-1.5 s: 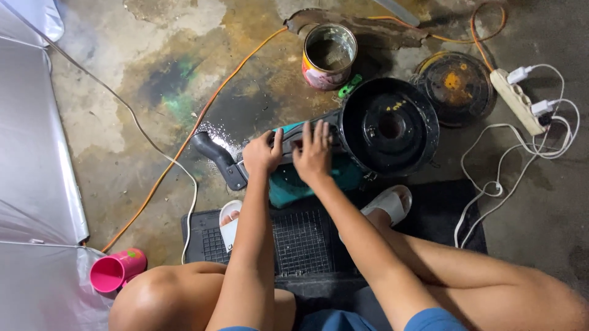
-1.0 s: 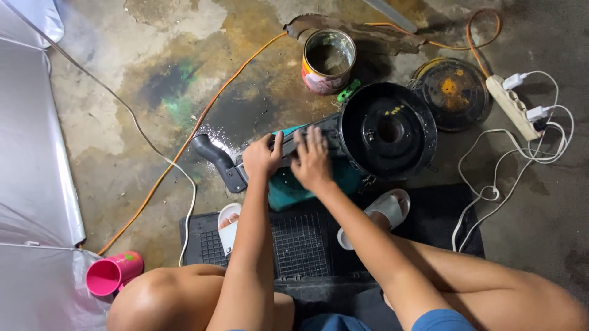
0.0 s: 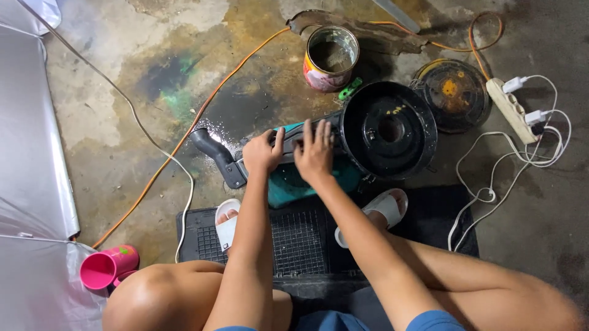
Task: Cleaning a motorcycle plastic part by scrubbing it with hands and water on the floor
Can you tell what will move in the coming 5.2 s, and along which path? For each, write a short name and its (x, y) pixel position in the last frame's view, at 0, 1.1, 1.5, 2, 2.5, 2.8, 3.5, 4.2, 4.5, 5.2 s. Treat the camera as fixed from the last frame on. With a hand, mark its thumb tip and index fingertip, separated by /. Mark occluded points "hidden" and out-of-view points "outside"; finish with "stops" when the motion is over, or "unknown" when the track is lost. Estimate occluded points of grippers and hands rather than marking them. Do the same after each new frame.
left hand: (282, 132)/(275, 140) (278, 133)/(272, 141) (280, 132)/(274, 140) (280, 133)/(274, 141) (281, 131)/(275, 140) (280, 130)/(274, 141) (280, 131)/(273, 144) (269, 125)/(271, 140) (264, 123)/(272, 135) (245, 123)/(261, 126)
right hand: (297, 146)/(307, 120) (294, 150)/(305, 125) (290, 149)/(302, 126) (296, 147)/(313, 124) (290, 158)/(298, 132) (290, 159)/(296, 133) (295, 148)/(309, 123) (281, 155)/(291, 129) (280, 159)/(288, 132) (283, 145)/(296, 124)

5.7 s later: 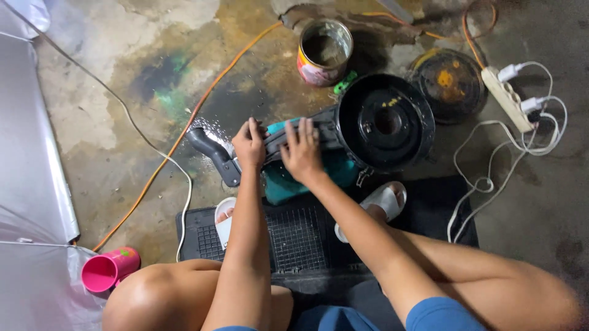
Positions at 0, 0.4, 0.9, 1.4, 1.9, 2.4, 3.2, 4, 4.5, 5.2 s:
left hand: (251, 120)/(262, 124) (252, 122)/(262, 126) (259, 120)/(262, 128) (263, 122)/(261, 127) (266, 120)/(264, 130) (267, 119)/(263, 129) (267, 121)/(264, 130) (266, 122)/(262, 132) (258, 119)/(258, 119) (258, 120)/(257, 117)
right hand: (279, 147)/(287, 122) (287, 134)/(303, 112) (288, 136)/(303, 115) (286, 146)/(296, 124) (285, 151)/(294, 126) (279, 151)/(289, 127) (291, 142)/(303, 121) (284, 140)/(299, 116) (271, 146)/(283, 121) (292, 136)/(313, 115)

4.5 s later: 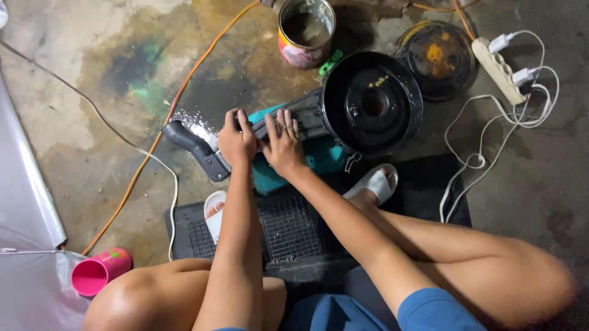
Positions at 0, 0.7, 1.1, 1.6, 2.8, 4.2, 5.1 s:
left hand: (241, 113)/(241, 113) (241, 115)/(240, 111) (241, 113)/(241, 109) (244, 115)/(244, 116) (247, 115)/(251, 123) (245, 113)/(247, 121) (245, 113)/(246, 125)
right hand: (258, 141)/(268, 114) (278, 129)/(299, 105) (257, 160)/(262, 138) (277, 134)/(291, 113) (279, 130)/(287, 110) (271, 136)/(282, 112) (279, 124)/(295, 100)

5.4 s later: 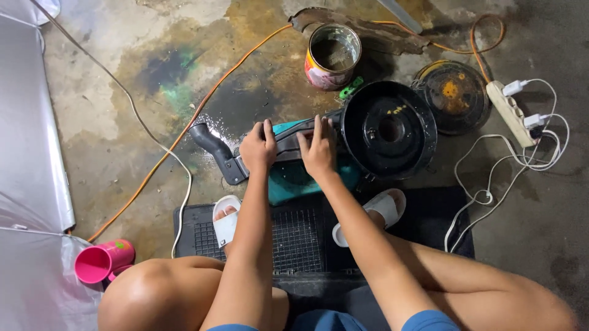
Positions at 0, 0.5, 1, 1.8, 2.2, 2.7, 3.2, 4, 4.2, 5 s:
black plastic air filter housing with long duct: (341, 132) (342, 130) (343, 132) (340, 131) (341, 133) (339, 134) (344, 140) (356, 140) (354, 136) (354, 130)
left hand: (267, 122)/(268, 134) (266, 122)/(266, 132) (269, 121)/(266, 135) (267, 123)/(265, 135) (266, 123)/(266, 135) (269, 127)/(269, 134) (302, 165)/(301, 137) (315, 163)/(327, 148) (353, 174)/(351, 142) (350, 180)/(345, 149)
right hand: (297, 135)/(317, 114) (285, 147)/(293, 126) (282, 150)/(291, 128) (291, 136)/(304, 117) (281, 157)/(285, 136) (291, 151)/(301, 125) (318, 145)/(307, 140) (340, 124)/(340, 124) (342, 102)/(343, 115) (344, 90)/(343, 110)

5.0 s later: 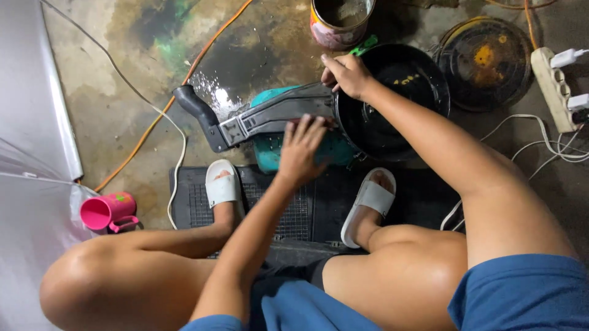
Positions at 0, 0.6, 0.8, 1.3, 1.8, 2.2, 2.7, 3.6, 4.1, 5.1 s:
left hand: (326, 159)/(323, 126) (307, 150)/(302, 119) (317, 150)/(315, 119) (304, 153)/(305, 122) (307, 136)/(310, 114) (307, 121)/(309, 116) (316, 113)/(317, 108) (311, 120)/(315, 117) (304, 121)/(306, 117) (306, 130)/(293, 97)
right hand: (324, 57)/(325, 81) (320, 60)/(322, 81) (320, 59)/(322, 82) (317, 65)/(319, 84) (316, 67)/(318, 84) (316, 64)/(318, 82) (313, 66)/(315, 83) (316, 70)/(317, 86) (321, 68)/(321, 86) (327, 65)/(322, 85)

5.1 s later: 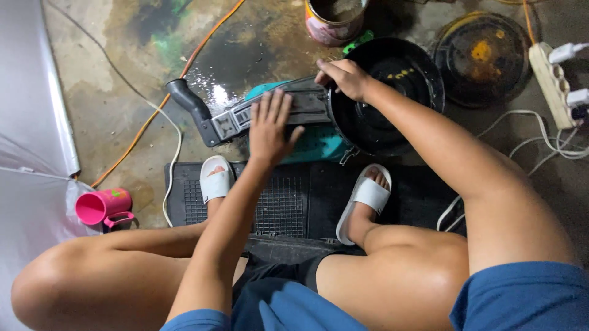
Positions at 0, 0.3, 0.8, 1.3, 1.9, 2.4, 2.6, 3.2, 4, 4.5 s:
left hand: (302, 128)/(288, 94) (323, 133)/(307, 97) (321, 126)/(295, 84) (321, 142)/(296, 107) (289, 140)/(259, 107) (315, 130)/(284, 89) (318, 138)/(295, 95) (290, 128)/(258, 89) (278, 125)/(251, 98) (307, 133)/(285, 95)

